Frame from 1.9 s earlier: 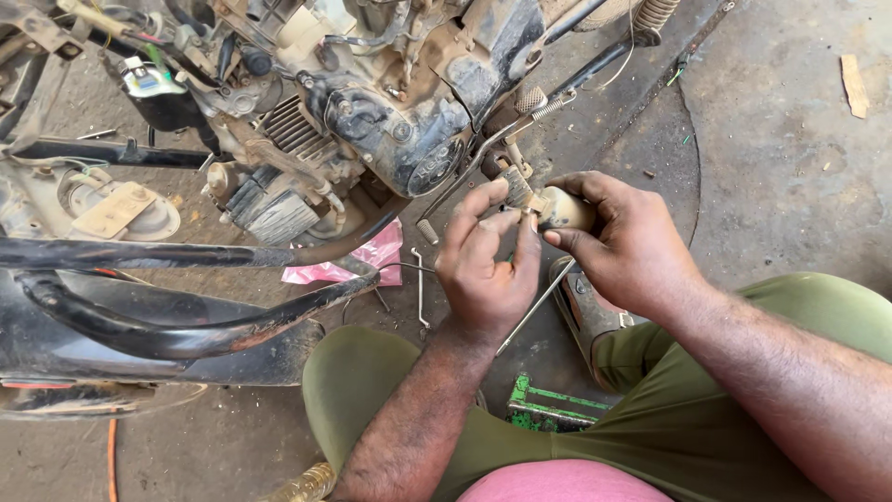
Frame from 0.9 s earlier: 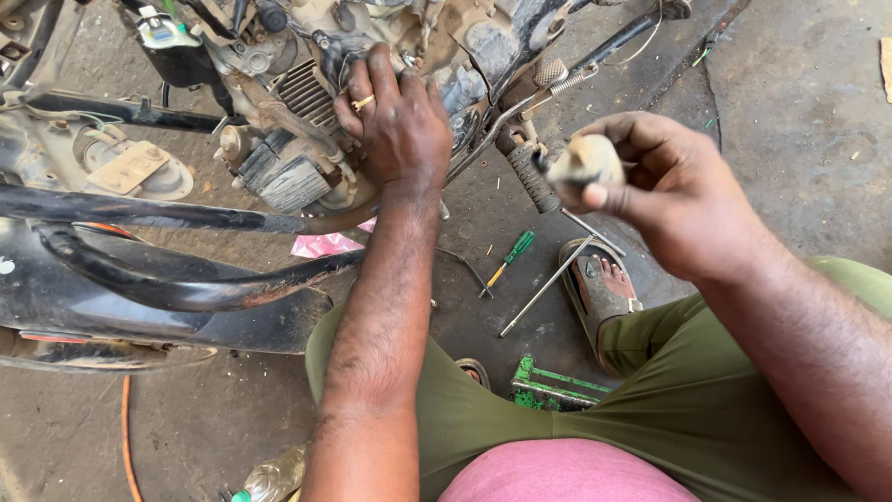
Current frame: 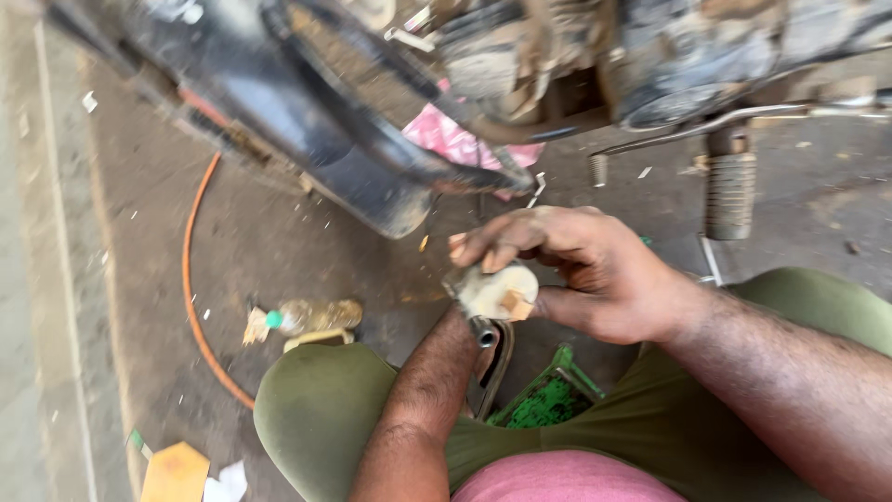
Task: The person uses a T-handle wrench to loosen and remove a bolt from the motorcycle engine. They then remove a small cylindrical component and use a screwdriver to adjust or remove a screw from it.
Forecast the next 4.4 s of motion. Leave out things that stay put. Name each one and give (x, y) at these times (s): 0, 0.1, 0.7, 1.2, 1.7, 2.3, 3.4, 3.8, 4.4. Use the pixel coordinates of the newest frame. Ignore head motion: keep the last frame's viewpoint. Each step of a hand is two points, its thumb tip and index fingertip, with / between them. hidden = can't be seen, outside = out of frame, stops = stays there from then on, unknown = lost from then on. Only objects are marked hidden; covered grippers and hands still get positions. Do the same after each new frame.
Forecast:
dusty cylindrical ignition coil: (496, 293) (456, 309) (379, 354) (543, 223) outside (800, 206) (703, 299) (673, 290) (633, 323)
thin black ignition cable: (581, 200) (581, 200) (581, 200) (581, 200) (581, 200) (561, 222) (557, 175) (505, 127) (473, 169)
left hand: (542, 252)/(535, 231) (509, 261)/(500, 242) (468, 286)/(451, 269) (477, 292)/(460, 279) (562, 263)/(565, 260) (635, 256)/(627, 248) (576, 276)/(584, 267) (569, 277)/(574, 269) (576, 302)/(579, 302)
right hand: (520, 309)/(499, 270) (479, 325)/(454, 287) (405, 370)/(371, 334) (517, 297)/(468, 188) outside/(869, 223) (788, 236)/(812, 159) (691, 304)/(678, 276) (655, 312)/(650, 272) (636, 346)/(622, 294)

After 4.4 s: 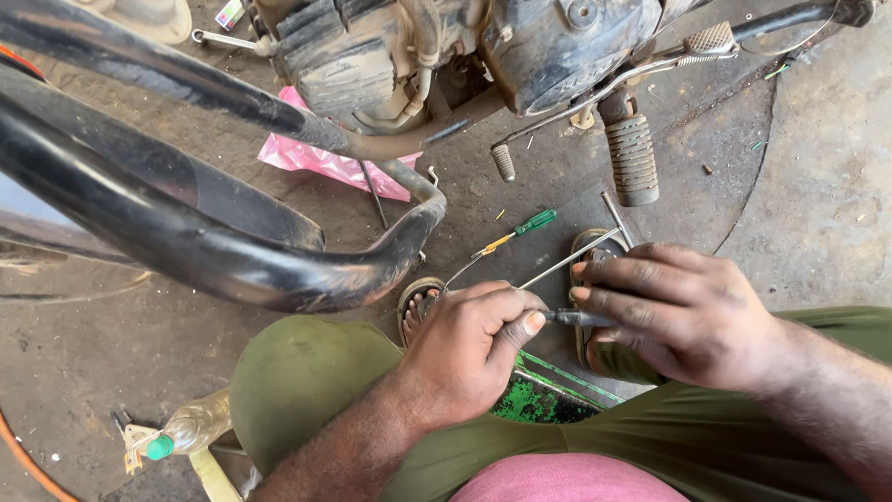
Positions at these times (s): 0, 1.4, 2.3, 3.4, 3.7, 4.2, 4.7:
dusty cylindrical ignition coil: (602, 321) (603, 331) (627, 378) (608, 340) (594, 361) (609, 369) (615, 338)
thin black ignition cable: (452, 280) (488, 293) (466, 294) (630, 428) (461, 350) (563, 374) (613, 367)
left hand: (540, 319)/(540, 315) (552, 332)/(553, 309) (538, 371)/(549, 358) (553, 331)/(547, 332) (556, 351)/(540, 362) (553, 350)/(531, 356) (542, 307)/(533, 323)
right hand: (609, 342)/(584, 295) (581, 367)/(561, 291) (590, 380)/(593, 335) (597, 361)/(587, 314) (592, 369)/(587, 336) (580, 335)/(578, 358) (609, 377)/(597, 302)

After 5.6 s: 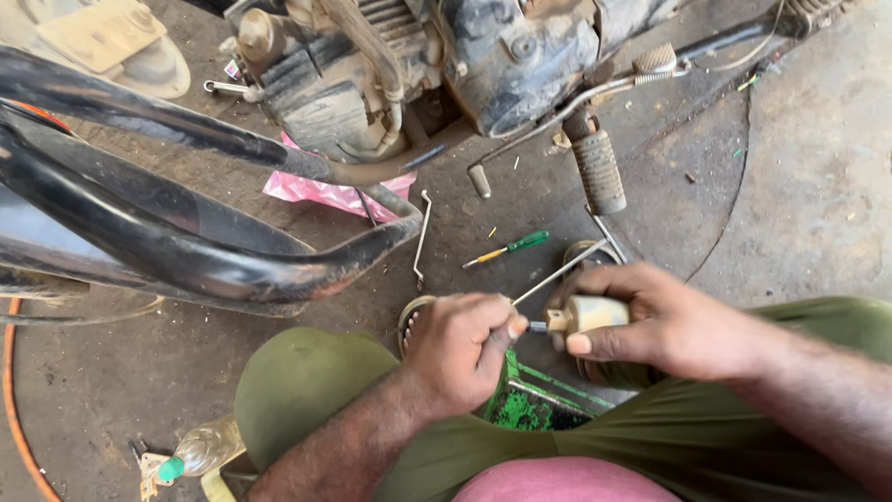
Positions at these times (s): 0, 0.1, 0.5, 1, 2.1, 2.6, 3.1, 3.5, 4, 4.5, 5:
dusty cylindrical ignition coil: (592, 318) (599, 311) (580, 327) (569, 361) (584, 325) (587, 344) (584, 306) (580, 341) (572, 304) (565, 330) (563, 325)
thin black ignition cable: (527, 326) (529, 327) (520, 343) (477, 313) (526, 314) (525, 330) (528, 325) (523, 342) (509, 323) (521, 321) (502, 322)
left hand: (517, 325)/(503, 336) (521, 319)/(503, 336) (515, 334)/(495, 357) (511, 355)/(501, 363) (519, 311)/(502, 332) (517, 327)/(499, 346) (521, 314)/(506, 339) (517, 329)/(500, 351) (502, 300)/(487, 322) (516, 315)/(496, 336) (496, 303)/(477, 328)
right hand: (581, 343)/(563, 321) (583, 352)/(566, 297) (595, 351)/(549, 318) (550, 385)/(536, 334) (579, 360)/(559, 299) (585, 363)/(569, 302) (577, 342)/(568, 279) (562, 355)/(553, 287) (570, 334)/(560, 279) (564, 340)/(553, 299) (555, 332)/(546, 298)

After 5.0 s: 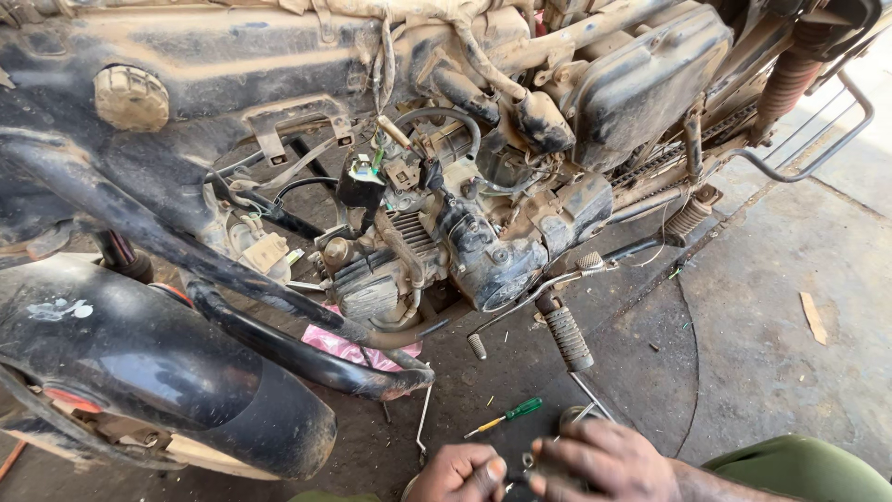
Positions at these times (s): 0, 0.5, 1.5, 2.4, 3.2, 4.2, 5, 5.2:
dusty cylindrical ignition coil: (560, 477) (558, 500) (559, 470) (551, 482) (558, 462) (544, 483) (567, 456) (553, 464)
thin black ignition cable: (507, 487) (508, 484) (511, 479) (512, 485) (510, 489) (489, 459) (525, 471) outside
left hand: (500, 465)/(484, 495) (519, 485)/(492, 495) (507, 470)/(483, 482) (508, 474)/outside (507, 472)/outside (482, 441)/(471, 474) (522, 465)/(513, 487) (514, 459)/(504, 487)
right hand: (555, 487)/(541, 449) (561, 497)/(537, 472) (551, 468)/(543, 439) (554, 499)/(543, 472) (558, 496)/(533, 448) outside/(541, 466) (558, 484)/(543, 440) outside/(529, 466)

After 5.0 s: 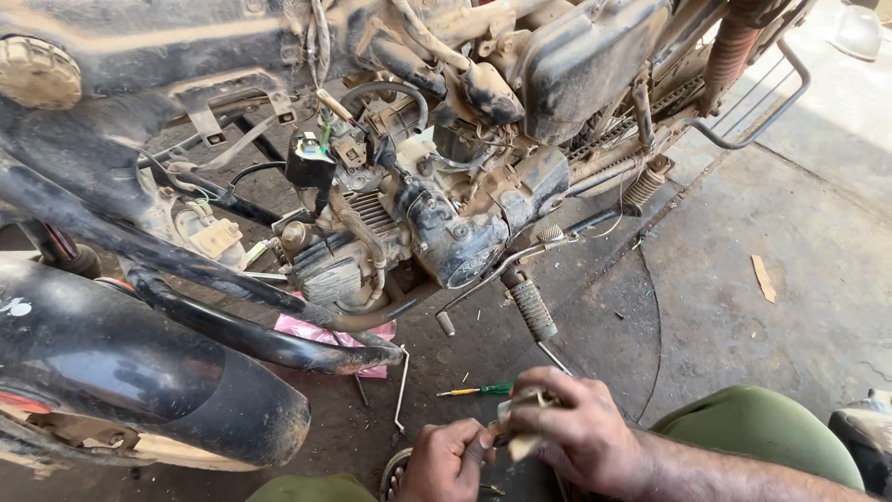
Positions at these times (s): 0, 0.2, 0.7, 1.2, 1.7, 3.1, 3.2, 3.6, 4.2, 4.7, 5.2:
dusty cylindrical ignition coil: (527, 418) (514, 427) (516, 436) (528, 432) (520, 410) (530, 417) (531, 421) (514, 429) (513, 442) (520, 434) (526, 443)
thin black ignition cable: (492, 438) (481, 483) (482, 466) (483, 448) (477, 425) (496, 445) (495, 448) (463, 472) (464, 451) (466, 433) (479, 434)
left hand: (488, 432)/(482, 453) (481, 427)/(473, 454) (484, 448)/(474, 475) (477, 433)/(467, 461) (469, 414)/(460, 439) (491, 437)/(474, 453) (492, 440)/(477, 454) (474, 424)/(468, 456) (480, 437)/(473, 471) (461, 420)/(450, 443) (474, 436)/(461, 448)
right hand: (520, 445)/(504, 405) (523, 475)/(492, 431) (545, 470)/(499, 453) (521, 460)/(509, 413) (511, 440)/(503, 394) (519, 386)/(524, 405) (517, 385)/(521, 416) (533, 434)/(502, 388) (526, 453)/(504, 452) (501, 424)/(507, 420) (507, 427)/(518, 428)

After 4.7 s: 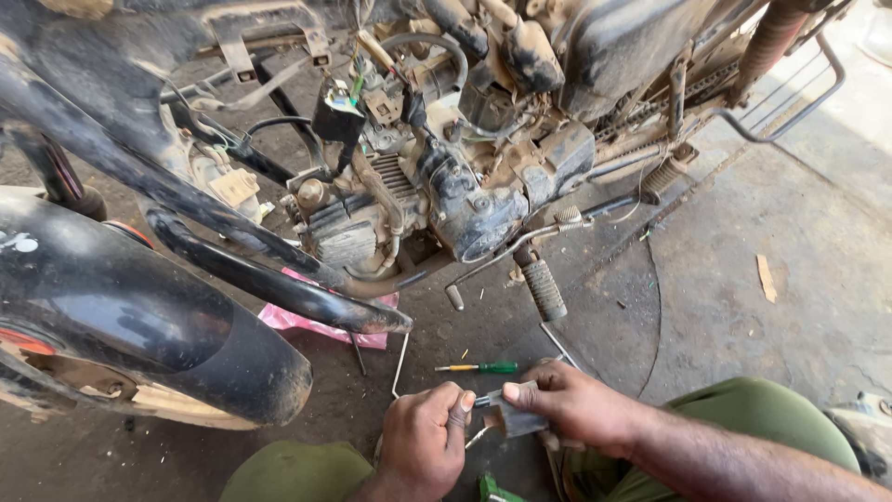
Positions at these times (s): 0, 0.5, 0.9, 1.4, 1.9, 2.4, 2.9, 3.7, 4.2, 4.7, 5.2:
dusty cylindrical ignition coil: (524, 410) (530, 418) (518, 403) (515, 417) (526, 389) (508, 424) (504, 417) (525, 421) (535, 396) (528, 415) (528, 422)
thin black ignition cable: (472, 404) (485, 407) (472, 395) (470, 397) (487, 410) (460, 445) (467, 432) (480, 409) (487, 397) (470, 404) (481, 411)
left hand: (469, 392)/(456, 414) (480, 408)/(467, 419) (468, 381)/(458, 410) (467, 385)/(456, 414) (483, 399)/(465, 425) (472, 396)/(467, 428) (478, 408)/(476, 439) (476, 406)/(460, 424) (483, 387)/(471, 415) (470, 386)/(463, 422) (478, 396)/(461, 423)
right hand: (507, 398)/(511, 396) (513, 402)/(522, 404) (517, 433)/(505, 370) (530, 446)/(510, 392) (520, 366)/(519, 380) (526, 433)/(522, 445) (536, 451)/(497, 439) (515, 390)/(520, 427) (518, 406)/(522, 370) (550, 449)/(509, 415) (530, 453)/(523, 399)

